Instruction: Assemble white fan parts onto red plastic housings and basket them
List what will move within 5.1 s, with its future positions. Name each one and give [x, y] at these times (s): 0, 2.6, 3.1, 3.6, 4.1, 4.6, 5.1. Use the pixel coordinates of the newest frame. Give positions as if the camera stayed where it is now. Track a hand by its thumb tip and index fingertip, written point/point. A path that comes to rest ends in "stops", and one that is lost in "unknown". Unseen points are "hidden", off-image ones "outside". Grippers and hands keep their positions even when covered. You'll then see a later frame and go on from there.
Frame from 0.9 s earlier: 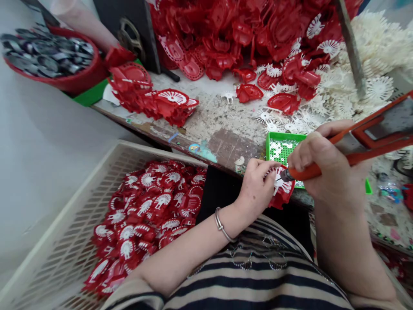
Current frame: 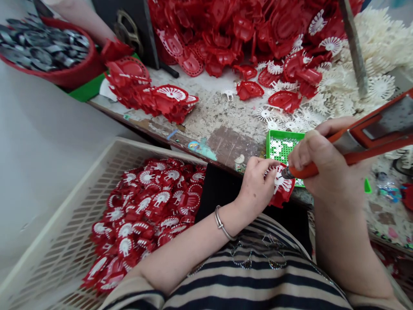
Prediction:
orange electric screwdriver: [365, 136] hidden outside outside stops
red plastic housing: [285, 101] [285, 101] [285, 101] [285, 101] [290, 95] [236, 140] [223, 174]
left hand: [273, 170]/[280, 165] [207, 211]/[209, 205] [206, 205]/[208, 201] [206, 203]/[207, 200] [205, 205]/[206, 202] [233, 159]/[235, 138] [210, 166]/[214, 160]

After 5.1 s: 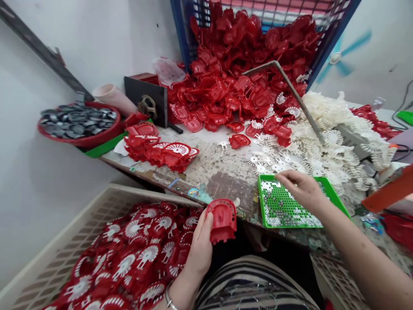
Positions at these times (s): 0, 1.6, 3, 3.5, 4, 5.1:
red plastic housing: [222, 220] [226, 249] [247, 197] [256, 191] [252, 193] [239, 195]
white plastic fan part: hidden hidden [283, 171] [254, 183] [251, 185] [239, 187]
left hand: [210, 213]/[213, 204] [230, 239]/[229, 231] [240, 187]/[240, 181] unknown
right hand: [277, 177]/[276, 181] [296, 158]/[292, 157] [290, 170]/[291, 157] [254, 180]/[264, 174] [247, 184]/[257, 179] [239, 184]/[241, 179]

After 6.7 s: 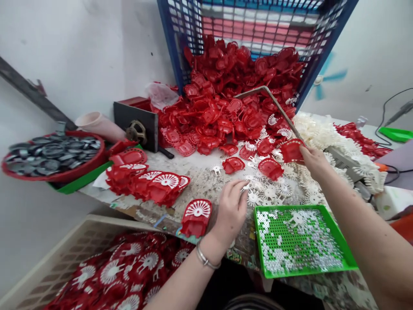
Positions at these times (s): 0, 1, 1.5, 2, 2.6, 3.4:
red plastic housing: [292, 152] [246, 158] [253, 163] [269, 179] [269, 169] [269, 175]
white plastic fan part: hidden hidden [262, 143] [268, 149] [276, 157] [270, 168]
left hand: [245, 190]/[248, 180] [237, 154]/[237, 151] [246, 154]/[246, 151] [269, 168]/[268, 165] [272, 168]/[273, 160] [265, 164]/[269, 166]
right hand: [298, 145]/[292, 151] [240, 150]/[242, 146] [267, 141]/[263, 142] unknown

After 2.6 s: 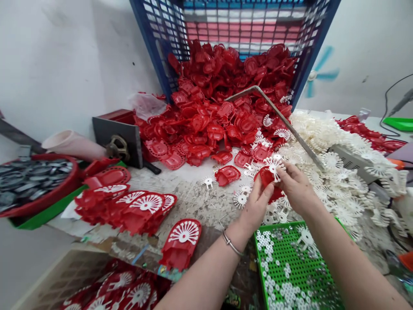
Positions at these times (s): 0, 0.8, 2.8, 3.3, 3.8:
red plastic housing: [268, 182] [269, 189] [197, 226] stops
white plastic fan part: [274, 165] [269, 180] [197, 215] stops
red plastic housing: [227, 176] [227, 176] [225, 176] [241, 155] [269, 181]
left hand: [270, 181]/[271, 170] [261, 176]/[267, 177] [265, 184]/[263, 181] [259, 175]/[268, 176] [260, 174]/[268, 177]
right hand: [276, 166]/[277, 160] [274, 180]/[269, 171] [216, 187]/[216, 183] [235, 164]/[233, 165] [271, 198]/[267, 205]

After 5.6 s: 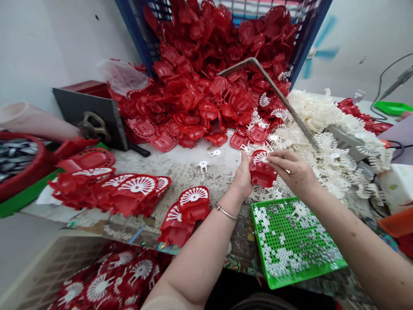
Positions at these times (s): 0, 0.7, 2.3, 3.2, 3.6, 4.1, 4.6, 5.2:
red plastic housing: [262, 170] [266, 166] [185, 211] stops
white plastic fan part: [261, 158] [266, 157] [186, 199] stops
red plastic housing: [217, 139] [217, 139] [217, 139] [258, 149] [237, 148] [247, 153] [264, 166] [261, 163]
white plastic fan part: hidden hidden hidden hidden hidden [272, 139] [264, 158] [261, 155]
left hand: [243, 150]/[265, 155] [266, 160]/[265, 154] unknown
right hand: [270, 163]/[263, 160] [269, 163]/[276, 145] [221, 143]/[221, 141] [258, 138]/[257, 153] [246, 147]/[251, 146] [269, 133]/[269, 130] [266, 157]/[259, 151] [262, 157]/[258, 145]

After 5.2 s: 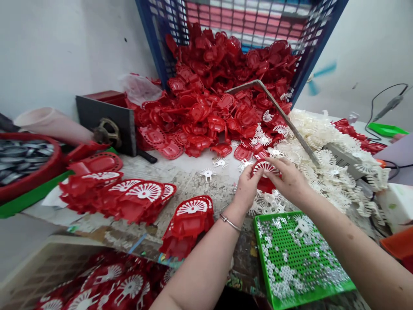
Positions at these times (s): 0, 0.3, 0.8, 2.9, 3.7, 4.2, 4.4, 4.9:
red plastic housing: [265, 176] [262, 174] [264, 177] [193, 193] stops
white plastic fan part: [266, 168] [262, 167] [265, 169] [195, 185] stops
red plastic housing: hidden hidden hidden [215, 148] [252, 158] [252, 169] [254, 171] [260, 177]
white plastic fan part: hidden hidden hidden hidden hidden [295, 156] [291, 157] [262, 171]
right hand: [267, 170]/[263, 158] [265, 169]/[268, 155] [264, 170]/[264, 167] [208, 155]/[212, 151] [261, 165]/[255, 172] [295, 159]/[296, 151] [290, 157]/[292, 155] [261, 176]/[259, 161]

